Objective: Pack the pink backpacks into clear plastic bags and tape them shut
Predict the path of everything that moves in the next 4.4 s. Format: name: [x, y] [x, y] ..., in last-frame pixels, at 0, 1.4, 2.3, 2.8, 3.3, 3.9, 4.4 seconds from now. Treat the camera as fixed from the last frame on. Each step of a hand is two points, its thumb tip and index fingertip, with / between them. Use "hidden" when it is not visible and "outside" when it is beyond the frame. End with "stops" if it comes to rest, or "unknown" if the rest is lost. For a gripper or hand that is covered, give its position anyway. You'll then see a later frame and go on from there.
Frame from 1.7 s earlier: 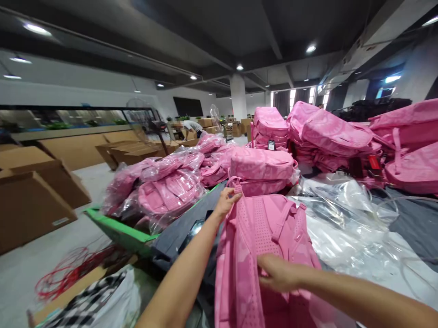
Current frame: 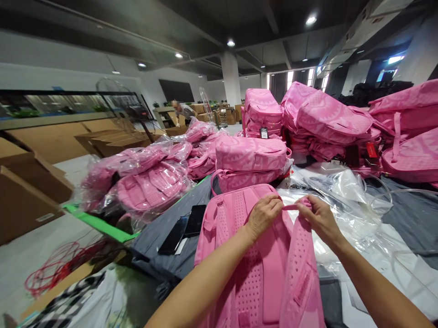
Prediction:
pink backpack: [259, 264] [254, 274] [265, 258] [263, 266] [263, 271] [263, 273] [256, 255]
left hand: [280, 207]/[283, 206] [246, 317]/outside unknown
right hand: [294, 204]/[298, 210] [261, 196]/[263, 188] [280, 224]/[280, 221] [277, 212]/[277, 207] [283, 223]/[281, 221] [326, 239]/[328, 256] [320, 302]/[322, 300]

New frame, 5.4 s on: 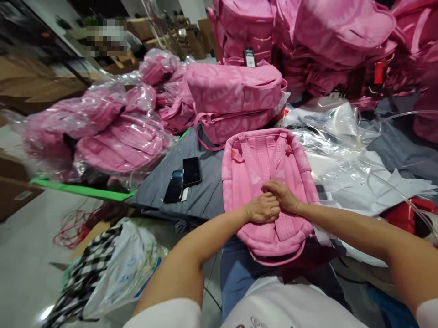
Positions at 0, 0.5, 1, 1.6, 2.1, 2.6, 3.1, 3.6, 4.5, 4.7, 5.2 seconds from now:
pink backpack: [267, 193] [269, 196] [271, 212] [270, 196] [270, 198] [267, 196] [261, 195] [255, 195] [258, 190] [261, 204] [261, 204]
clear plastic bag: hidden hidden hidden hidden hidden hidden hidden [323, 154] [320, 146] [306, 154] [309, 160]
left hand: [277, 215]/[273, 216] [273, 189]/[267, 170] [275, 202]/[263, 178] [282, 179]/[270, 161] [279, 178]/[268, 157] [267, 168]/[254, 152] [265, 168]/[255, 155] [270, 171]/[263, 157] [276, 174]/[272, 164] [271, 162]/[271, 168] [286, 174]/[278, 184]
right hand: [269, 190]/[259, 187] [267, 227]/[265, 225] [269, 166]/[267, 155] [238, 153]/[228, 147] [237, 157]/[229, 154] [253, 145]/[245, 138] [256, 151]/[253, 141] [269, 162]/[266, 156] [290, 145]/[289, 144] [287, 167]/[283, 167] [282, 193]/[286, 191]

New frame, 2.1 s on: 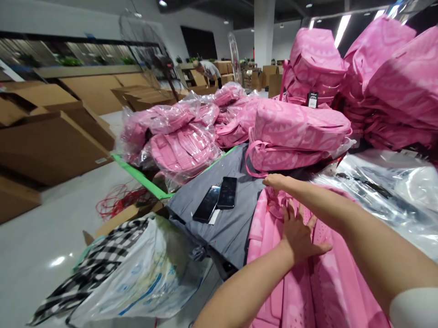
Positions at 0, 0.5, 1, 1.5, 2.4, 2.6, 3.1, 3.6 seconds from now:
pink backpack: [311, 269] [307, 264] [296, 256] [291, 255] [299, 251] [303, 279] [303, 279] [304, 291]
clear plastic bag: hidden hidden hidden [401, 234] [395, 221] [377, 228] [391, 246] [352, 233]
left hand: [331, 246]/[316, 210] [313, 224]/[298, 197] [308, 221]/[297, 199] [317, 230]/[308, 206] [328, 240]/[320, 220] [331, 226]/[324, 230] [364, 264]/[338, 263] [314, 233]/[308, 212]
right hand: [276, 194]/[267, 188] [300, 189]/[291, 177] [300, 196]/[299, 183] [316, 216]/[312, 206] [352, 207]/[349, 204] [348, 239]/[341, 235] [351, 289]/[354, 283] [379, 219]/[376, 231]

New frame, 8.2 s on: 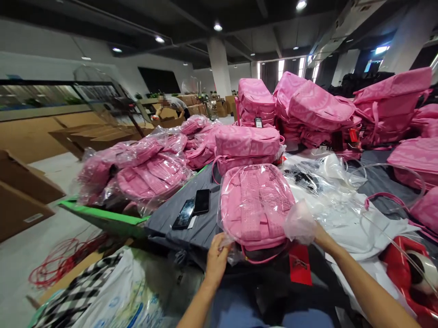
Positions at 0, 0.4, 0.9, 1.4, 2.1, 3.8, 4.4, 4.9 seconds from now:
clear plastic bag: [257, 210] [256, 226] [256, 228] [258, 230] [258, 230] [260, 221] [263, 241] [259, 245]
white tissue sheet: hidden [298, 266] [298, 266] [319, 295] [318, 284] [298, 216] hidden hidden
left hand: [224, 245]/[222, 245] [265, 293]/[269, 292] [285, 285]/[284, 269] [314, 279]/[312, 280] [310, 283]/[327, 292] [310, 225]/[307, 221] [202, 286]/[201, 298] outside

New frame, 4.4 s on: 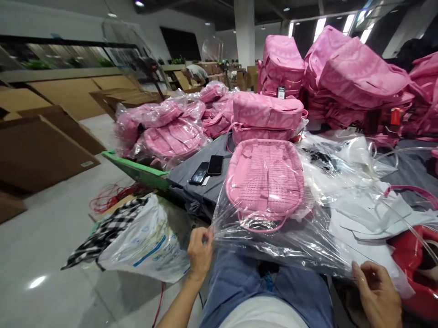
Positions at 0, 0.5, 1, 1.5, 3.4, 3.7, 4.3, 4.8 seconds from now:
clear plastic bag: [270, 205] [265, 208] [267, 204] [267, 200] [269, 202] [268, 203] [278, 196] [274, 198]
left hand: [212, 226]/[210, 236] [200, 253]/[195, 269] [214, 238]/[243, 236] [244, 227]/[250, 214] [247, 232]/[253, 215] [213, 300]/[225, 283] [225, 225]/[226, 228] [208, 224]/[208, 232]
right hand: [349, 264]/[356, 271] [354, 277]/[347, 300] unknown

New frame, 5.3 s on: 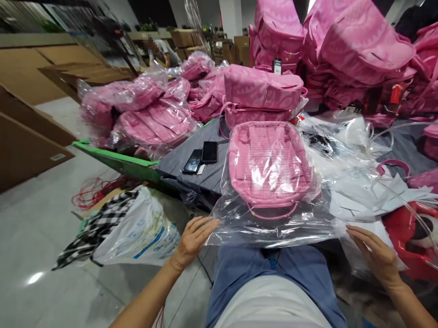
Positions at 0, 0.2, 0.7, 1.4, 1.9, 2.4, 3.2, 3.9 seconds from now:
clear plastic bag: [271, 184] [268, 179] [270, 176] [271, 178] [271, 177] [272, 176] [262, 177] [257, 173]
left hand: [205, 233]/[216, 227] [201, 229]/[213, 220] [214, 197]/[215, 197] [263, 210]/[260, 207] [257, 212]/[252, 210] [256, 198]/[254, 202] [257, 197]/[251, 203] [259, 198]/[250, 202]
right hand: [350, 237]/[343, 232] [357, 228]/[350, 227] [345, 196]/[338, 201] [353, 198]/[342, 203] [353, 199]/[342, 203] [355, 198]/[345, 202] outside outside/[433, 263]

